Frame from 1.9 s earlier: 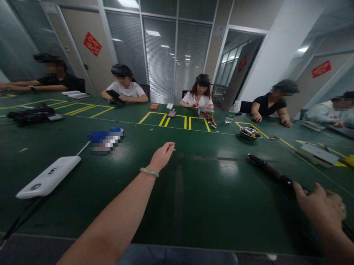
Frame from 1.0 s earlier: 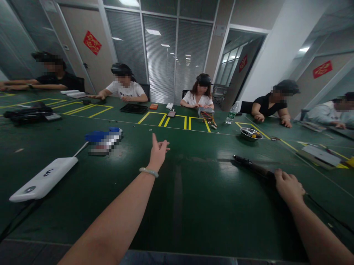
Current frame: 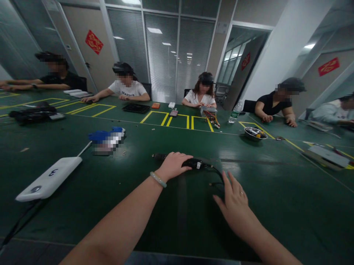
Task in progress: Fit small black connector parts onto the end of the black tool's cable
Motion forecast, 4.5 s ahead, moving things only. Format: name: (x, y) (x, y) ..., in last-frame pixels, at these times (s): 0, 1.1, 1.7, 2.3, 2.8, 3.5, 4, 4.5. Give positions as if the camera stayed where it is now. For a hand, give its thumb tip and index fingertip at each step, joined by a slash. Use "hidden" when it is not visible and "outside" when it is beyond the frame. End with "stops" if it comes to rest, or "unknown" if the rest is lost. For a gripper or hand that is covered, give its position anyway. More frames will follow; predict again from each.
black electric screwdriver with cable: (177, 160) (167, 161) stops
left hand: (193, 168)/(193, 157) (188, 172)/(192, 158) (194, 169)/(197, 165) stops
right hand: (217, 192)/(224, 172) (215, 159)/(214, 164) (215, 176)/(215, 175) (208, 170)/(207, 169) (203, 167)/(203, 167) (201, 169)/(201, 169) (200, 168)/(201, 169) (199, 166)/(197, 162)

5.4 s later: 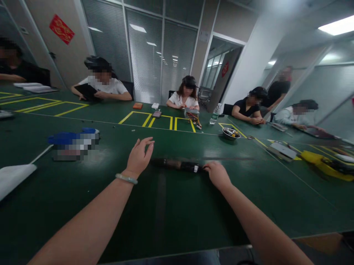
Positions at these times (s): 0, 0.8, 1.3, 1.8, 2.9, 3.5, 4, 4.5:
black electric screwdriver with cable: (177, 165) (262, 178) (261, 180) hidden (154, 160) (152, 160) (151, 161) (145, 162)
left hand: (153, 146)/(155, 142) (154, 148)/(153, 141) (154, 148)/(154, 141) (155, 147)/(156, 141) (173, 165)/(174, 154) (169, 167)/(171, 158) (168, 170)/(170, 160) (170, 172)/(170, 164)
right hand: (207, 167)/(204, 168) (303, 202)/(298, 200) (289, 191)/(291, 188) unknown

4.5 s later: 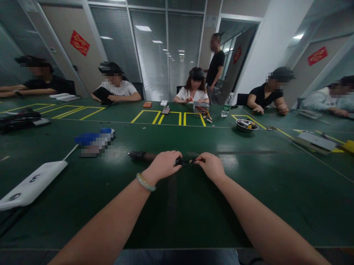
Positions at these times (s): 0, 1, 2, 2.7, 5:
left hand: (181, 167)/(180, 159) (183, 165)/(184, 163) (183, 165)/(184, 163) (183, 165)/(185, 164) (173, 150)/(177, 148)
right hand: (197, 161)/(197, 161) (192, 165)/(192, 165) (190, 164)/(191, 166) (189, 164)/(190, 162) unknown

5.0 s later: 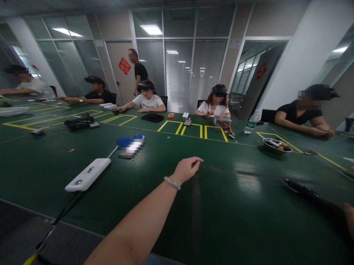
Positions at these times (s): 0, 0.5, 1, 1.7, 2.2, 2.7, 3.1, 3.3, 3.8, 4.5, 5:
black electric screwdriver with cable: hidden hidden (273, 188) (188, 170) (190, 172) (190, 172) (187, 171) (182, 170) stops
left hand: (200, 163)/(203, 162) (200, 161)/(204, 160) (200, 159)/(204, 158) (204, 162)/(208, 153) (213, 182)/(213, 166) (212, 185)/(211, 171) (208, 185)/(208, 170) (203, 181)/(203, 168) (208, 179)/(208, 173) (209, 177)/(210, 175) (209, 178)/(210, 175)

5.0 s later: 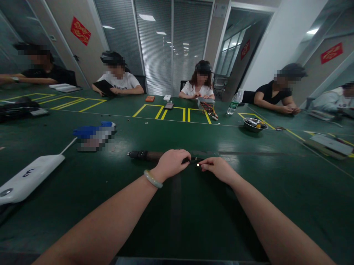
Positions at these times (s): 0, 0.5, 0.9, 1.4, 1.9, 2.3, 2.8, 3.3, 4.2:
right hand: (203, 166)/(199, 164) (202, 162)/(201, 163) (198, 164)/(196, 164) (196, 164)/(195, 164) (198, 164)/(196, 164) (197, 164)/(196, 164) (197, 164)/(196, 165) (197, 164)/(196, 165) (195, 162)/(193, 155)

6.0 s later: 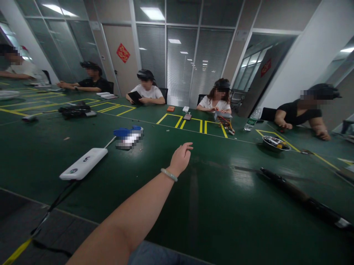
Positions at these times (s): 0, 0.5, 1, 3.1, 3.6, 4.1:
black electric screwdriver with cable: (299, 194) (299, 194) hidden (179, 164) (183, 166) (177, 161)
left hand: (189, 150)/(193, 144) (193, 151)/(195, 147) (183, 146)/(187, 145) (205, 162)/(205, 163) (209, 170)/(204, 171) (203, 161)/(196, 166)

